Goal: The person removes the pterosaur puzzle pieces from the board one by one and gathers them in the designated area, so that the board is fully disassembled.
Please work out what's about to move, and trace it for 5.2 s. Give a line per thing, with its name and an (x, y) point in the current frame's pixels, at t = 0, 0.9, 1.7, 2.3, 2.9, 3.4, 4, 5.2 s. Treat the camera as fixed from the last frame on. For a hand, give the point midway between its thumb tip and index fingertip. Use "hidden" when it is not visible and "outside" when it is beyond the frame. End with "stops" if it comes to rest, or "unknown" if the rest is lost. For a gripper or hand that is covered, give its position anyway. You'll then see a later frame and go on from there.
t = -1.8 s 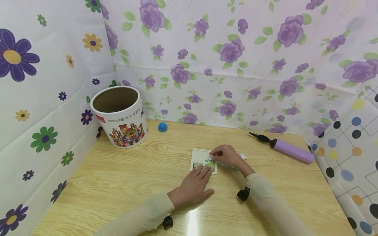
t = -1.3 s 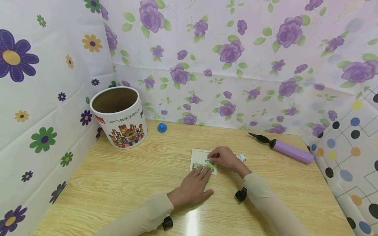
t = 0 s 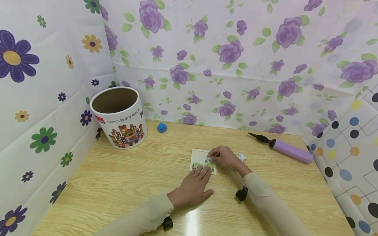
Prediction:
blue-green puzzle piece: (209, 161) (225, 160) (241, 164) (243, 166) stops
right hand: (206, 157) (224, 156) (239, 159) (240, 162) (239, 163) (235, 160) (218, 155) (195, 158)

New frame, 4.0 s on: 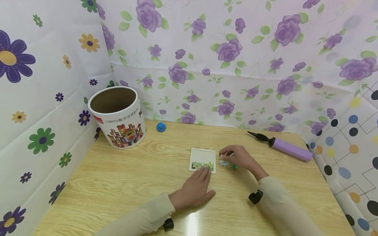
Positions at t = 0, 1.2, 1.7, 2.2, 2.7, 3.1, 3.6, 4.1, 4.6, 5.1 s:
green puzzle piece with dark purple patch: (196, 165) (196, 165) (196, 165) (196, 166) (197, 165) (203, 163) (216, 164) (223, 168) (224, 173) (224, 174)
right hand: (217, 154) (194, 157) (193, 160) (193, 160) (193, 158) (201, 156) (215, 157) (220, 163) (221, 168) (220, 168)

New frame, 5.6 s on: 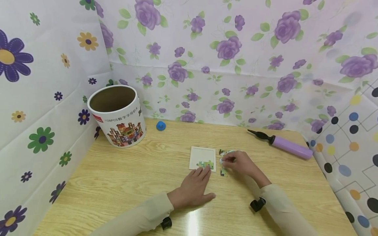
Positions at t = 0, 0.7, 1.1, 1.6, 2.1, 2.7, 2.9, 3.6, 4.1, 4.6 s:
light green and yellow puzzle piece: (202, 165) (202, 165) (202, 165) (202, 165) (202, 165) (206, 161) (210, 161) (230, 164) (234, 171) (234, 172)
right hand: (219, 161) (207, 157) (200, 158) (198, 161) (198, 161) (204, 155) (209, 155) (226, 160) (231, 166) (230, 168)

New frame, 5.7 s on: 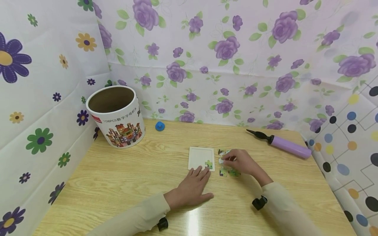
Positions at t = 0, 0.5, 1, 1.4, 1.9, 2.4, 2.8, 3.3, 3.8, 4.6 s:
green corner puzzle piece with foliage: (209, 165) (209, 165) (209, 166) (209, 165) (211, 163) (227, 165) (236, 166) (245, 172) (246, 175) (245, 175)
right hand: (219, 159) (207, 159) (206, 160) (206, 161) (210, 158) (224, 157) (234, 160) (242, 164) (243, 168) (240, 169)

